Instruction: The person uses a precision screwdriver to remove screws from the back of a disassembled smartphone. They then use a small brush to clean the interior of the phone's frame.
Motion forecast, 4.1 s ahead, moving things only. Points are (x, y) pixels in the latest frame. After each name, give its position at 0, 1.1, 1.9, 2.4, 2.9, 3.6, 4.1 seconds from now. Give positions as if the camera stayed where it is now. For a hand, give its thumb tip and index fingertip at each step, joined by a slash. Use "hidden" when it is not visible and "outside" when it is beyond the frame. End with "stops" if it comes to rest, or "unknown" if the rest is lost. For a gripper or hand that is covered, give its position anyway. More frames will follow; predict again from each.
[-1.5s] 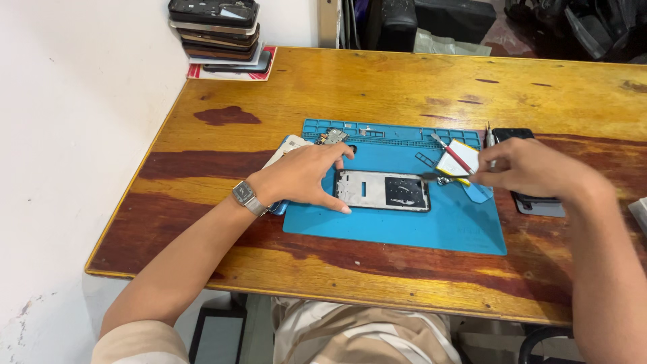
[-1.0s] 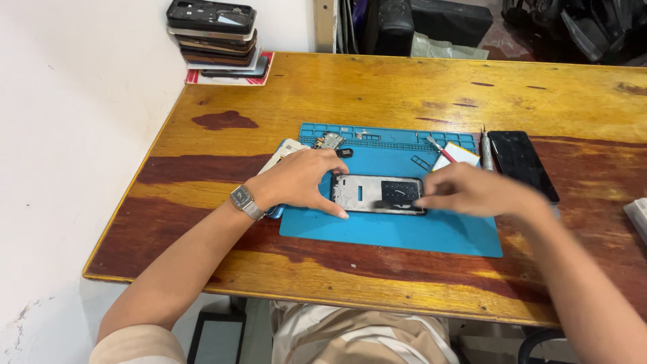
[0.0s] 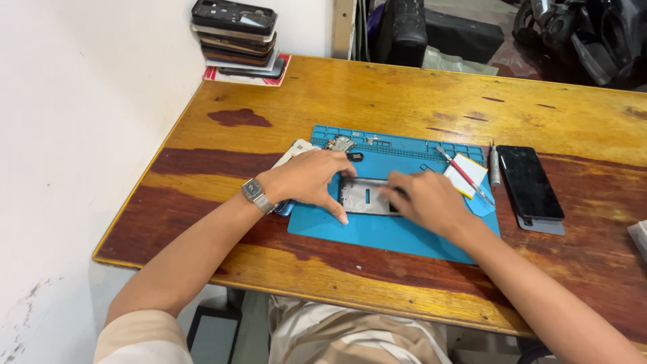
small black cleaning brush: (371, 185) (374, 182) (416, 182) (452, 189) (454, 195) (371, 207) (365, 187)
right hand: (381, 192)/(393, 192) (388, 188)/(399, 187) (431, 187)/(448, 190) (464, 192)/(478, 193) (466, 197)/(490, 202) (385, 214)/(404, 215) (371, 193)/(389, 192)

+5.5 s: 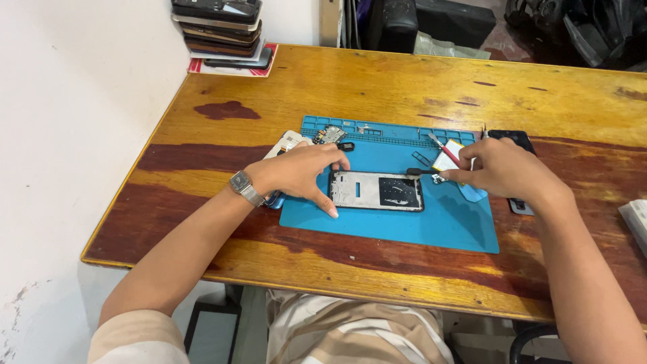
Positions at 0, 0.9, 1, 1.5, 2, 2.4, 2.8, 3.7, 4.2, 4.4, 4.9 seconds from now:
small black cleaning brush: (435, 172) (368, 196) (359, 199) (358, 184) (367, 172) (392, 173) (366, 170) (398, 173) (431, 174) (401, 175) (410, 173)
right hand: (447, 178)/(465, 173) (377, 205)/(398, 204) (372, 206)/(387, 202) (364, 187)/(384, 186) (373, 179)/(394, 176) (397, 179)/(420, 178) (375, 178)/(394, 171) (405, 184)/(431, 183) (440, 183)/(459, 175) (409, 186)/(431, 182) (418, 184)/(443, 180)

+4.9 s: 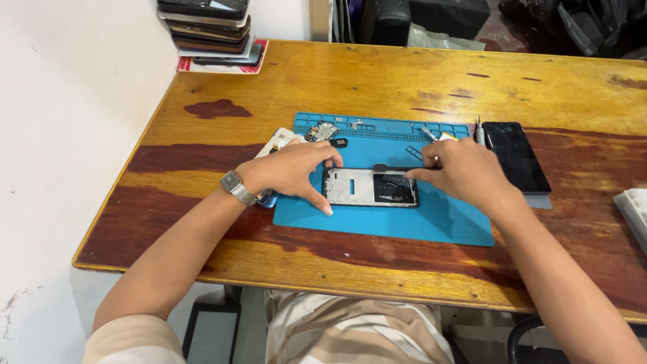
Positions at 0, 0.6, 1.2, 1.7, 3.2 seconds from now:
small black cleaning brush: (402, 169) (438, 183) (438, 187) (439, 196) (352, 186)
right hand: (410, 179)/(436, 175) (448, 191)/(477, 186) (449, 192)/(482, 190) (450, 203)/(481, 196) (357, 193)/(371, 186)

